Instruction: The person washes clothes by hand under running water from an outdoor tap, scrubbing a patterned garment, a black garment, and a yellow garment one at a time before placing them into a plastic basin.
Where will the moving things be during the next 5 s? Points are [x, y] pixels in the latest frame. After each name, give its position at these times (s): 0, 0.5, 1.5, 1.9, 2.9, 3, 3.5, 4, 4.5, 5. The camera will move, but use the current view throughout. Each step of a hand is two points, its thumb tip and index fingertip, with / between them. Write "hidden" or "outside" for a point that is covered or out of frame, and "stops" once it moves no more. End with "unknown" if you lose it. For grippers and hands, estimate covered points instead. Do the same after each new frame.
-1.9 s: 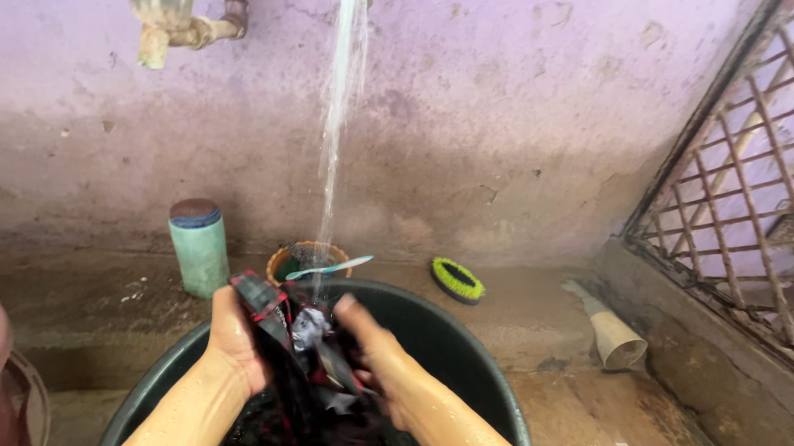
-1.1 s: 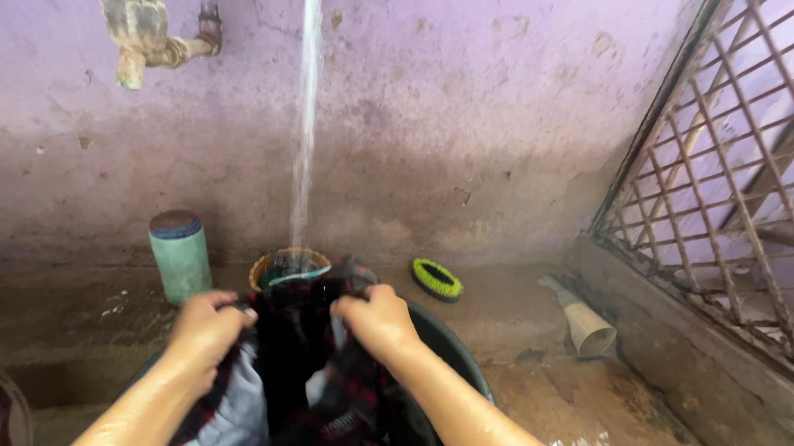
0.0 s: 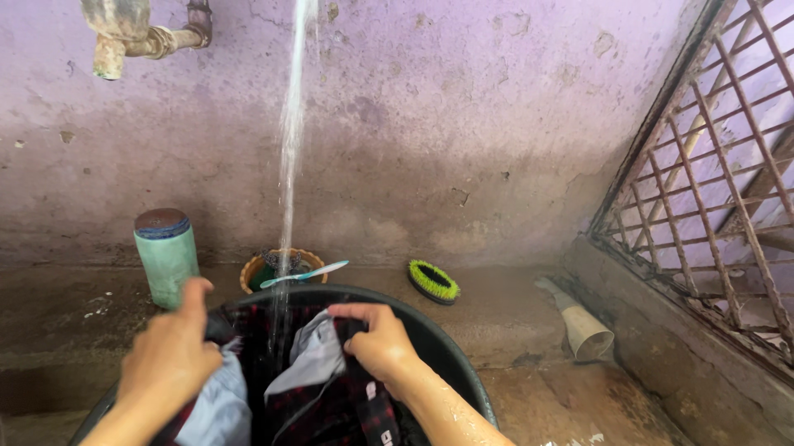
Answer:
black and red plaid garment: [283, 375] [273, 367] [274, 365] [267, 344] [288, 344] [299, 340] [267, 333] [267, 260] [255, 226] [303, 285]
left hand: [211, 350]/[206, 293] [225, 346]/[223, 334] [274, 283]/[276, 289] [221, 251]/[213, 257] [202, 295]/[168, 218] [229, 285]/[193, 214] [259, 271]/[283, 214] [281, 333]/[215, 254] [276, 227]/[275, 246] [314, 311]/[313, 281]
right hand: [350, 347]/[328, 309] [337, 327]/[342, 297] [339, 359]/[382, 329] [352, 327]/[354, 322] [390, 279]/[388, 268] [351, 291]/[366, 260] [252, 280]/[259, 262] [312, 206]/[293, 205] [297, 261]/[302, 231] [339, 233]/[329, 242]

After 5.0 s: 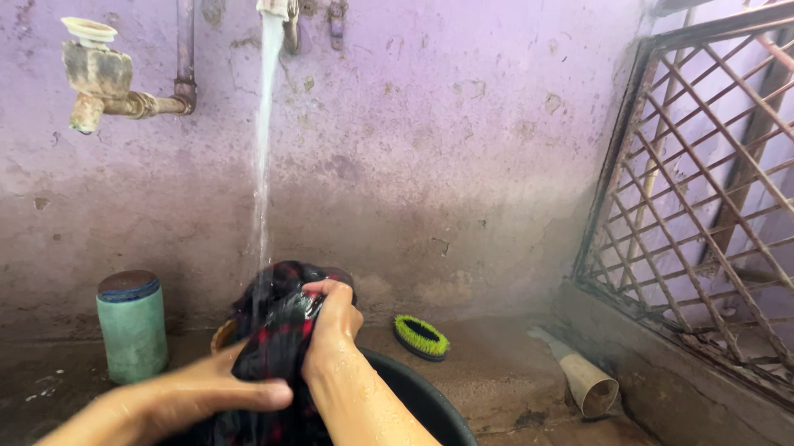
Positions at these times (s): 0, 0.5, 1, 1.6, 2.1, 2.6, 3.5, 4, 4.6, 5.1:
black and red plaid garment: [275, 341] [235, 379] [258, 386] [254, 371] [248, 314] [254, 339] [241, 336] [238, 349] [220, 326] [289, 326]
left hand: [285, 365]/[288, 338] [202, 279]/[201, 301] [299, 354]/[293, 347] [207, 260]/[217, 267] [219, 256]/[239, 262] [247, 248]/[264, 277] [211, 246]/[235, 272] [244, 266]/[255, 280] [178, 252]/[180, 265] [271, 396]/[260, 304]
right hand: [312, 285]/[304, 295] [213, 348]/[212, 351] [279, 281]/[279, 301] [238, 354]/[260, 334] [291, 222]/[234, 246] [277, 249]/[285, 262] [227, 285]/[271, 236] [280, 275]/[281, 277] [211, 344]/[288, 280] [320, 252]/[324, 272]

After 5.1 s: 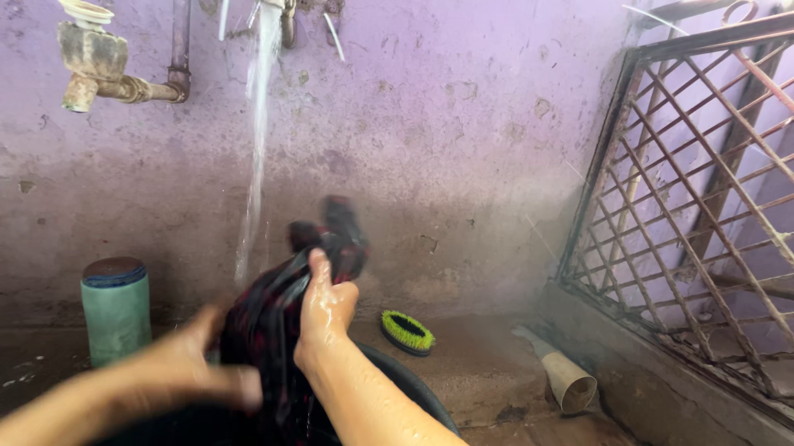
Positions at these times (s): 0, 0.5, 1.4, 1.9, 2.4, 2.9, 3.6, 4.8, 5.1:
black and red plaid garment: [279, 320] [236, 354] [233, 342] [212, 296] [269, 303] [276, 323] [230, 314] [268, 314] [292, 303]
left hand: [259, 388]/[250, 298] [225, 280]/[223, 296] [252, 336]/[226, 254] [198, 223]/[198, 211] [173, 262]/[172, 292] [225, 269]/[207, 295] [243, 231]/[212, 216] [282, 338]/[236, 234] [327, 419]/[261, 280]
right hand: [312, 247]/[315, 267] [240, 285]/[227, 308] [235, 290]/[235, 272] [181, 374]/[270, 243] [285, 258]/[317, 234] [312, 284]/[330, 288] [203, 356]/[252, 279] [268, 245]/[327, 253] [278, 255]/[338, 271]

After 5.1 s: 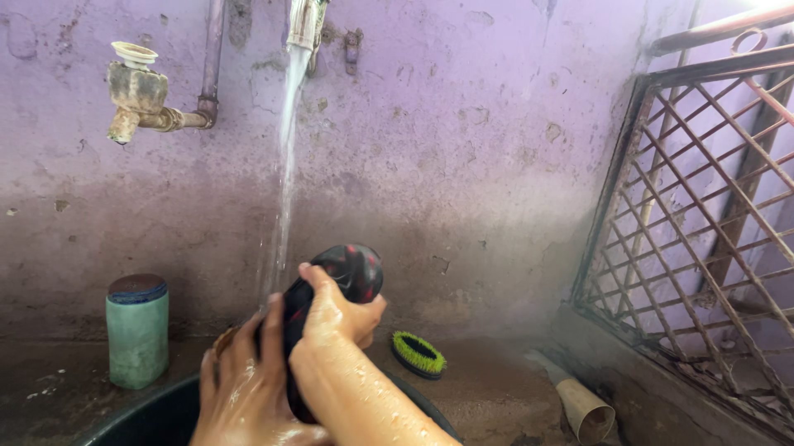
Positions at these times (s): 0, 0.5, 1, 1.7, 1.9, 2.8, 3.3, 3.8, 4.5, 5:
black and red plaid garment: [310, 316] [247, 315] [179, 413] outside outside [179, 289] [143, 282] [284, 305] [261, 252] [189, 258]
left hand: [341, 434]/[281, 292] [265, 385]/[248, 297] outside/[211, 357] outside/[309, 434] outside/[301, 379] [225, 289]/[220, 284] [14, 248]/[236, 219] [311, 316]/[305, 294] [292, 258]/[278, 233] [208, 245]/[157, 246]
right hand: [299, 268]/[355, 285] [213, 299]/[277, 266] [162, 434]/[150, 337] outside outside outside/[258, 281] [199, 439]/[170, 379] [247, 431]/[257, 411] [363, 315]/[332, 304] [339, 347]/[319, 369]

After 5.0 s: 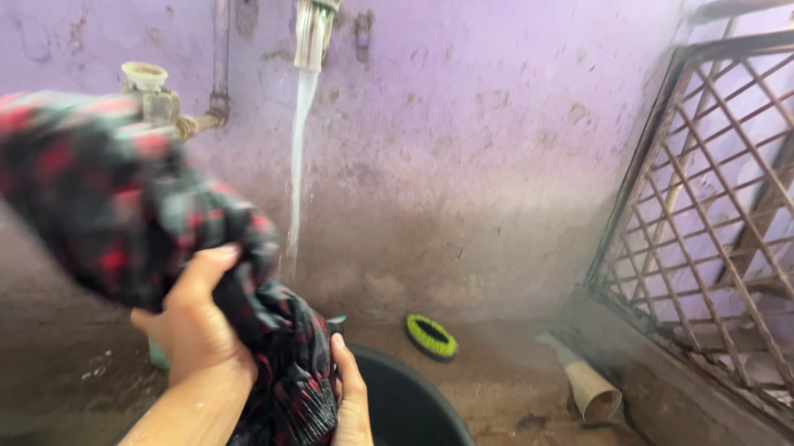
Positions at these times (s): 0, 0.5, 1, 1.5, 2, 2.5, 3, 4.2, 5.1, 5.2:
black and red plaid garment: [205, 248] [219, 312] [178, 370] [215, 390] [236, 360] [231, 271] [238, 330] [279, 363] [306, 338] [289, 356]
left hand: [220, 242]/[174, 239] [111, 250]/[157, 246] [224, 323]/[252, 326] [281, 389]/[290, 381] [227, 309]/[269, 332] [159, 212]/[221, 223] [193, 261]/[225, 280] [290, 280]/[323, 320] [224, 344]/[294, 364] [181, 309]/[278, 305]
right hand: [350, 326]/[333, 343] [253, 313]/[331, 257] [155, 436]/[151, 393] outside [245, 390]/[311, 285] outside [325, 313]/[311, 323] [346, 294]/[291, 307] [370, 310]/[324, 301] [354, 319]/[321, 316]

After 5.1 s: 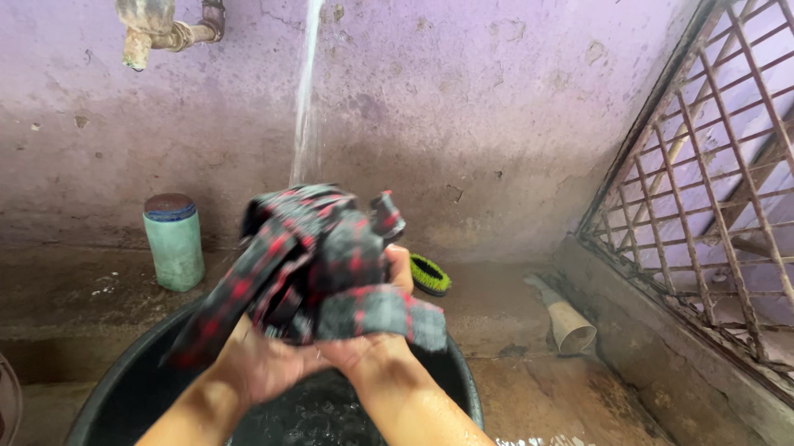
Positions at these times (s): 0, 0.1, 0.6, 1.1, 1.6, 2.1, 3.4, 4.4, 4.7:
black and red plaid garment: [316, 273] [301, 288] [244, 273] [321, 264] [314, 247] [295, 238] [207, 358] [171, 391] [197, 312]
left hand: [233, 275]/[300, 299] [188, 236]/[286, 239] [274, 238]/[243, 196] [333, 306]/[310, 233] [331, 311]/[268, 226] [270, 274]/[253, 258] [280, 339]/[344, 284] [226, 357]/[249, 304] [219, 285]/[222, 258]
right hand: [385, 246]/[338, 234] [367, 254]/[334, 250] [324, 319]/[328, 260] [304, 255]/[357, 221] [293, 244]/[332, 206] [279, 215]/[323, 187] [259, 445]/outside [259, 430]/[245, 421] [249, 239]/[291, 125]

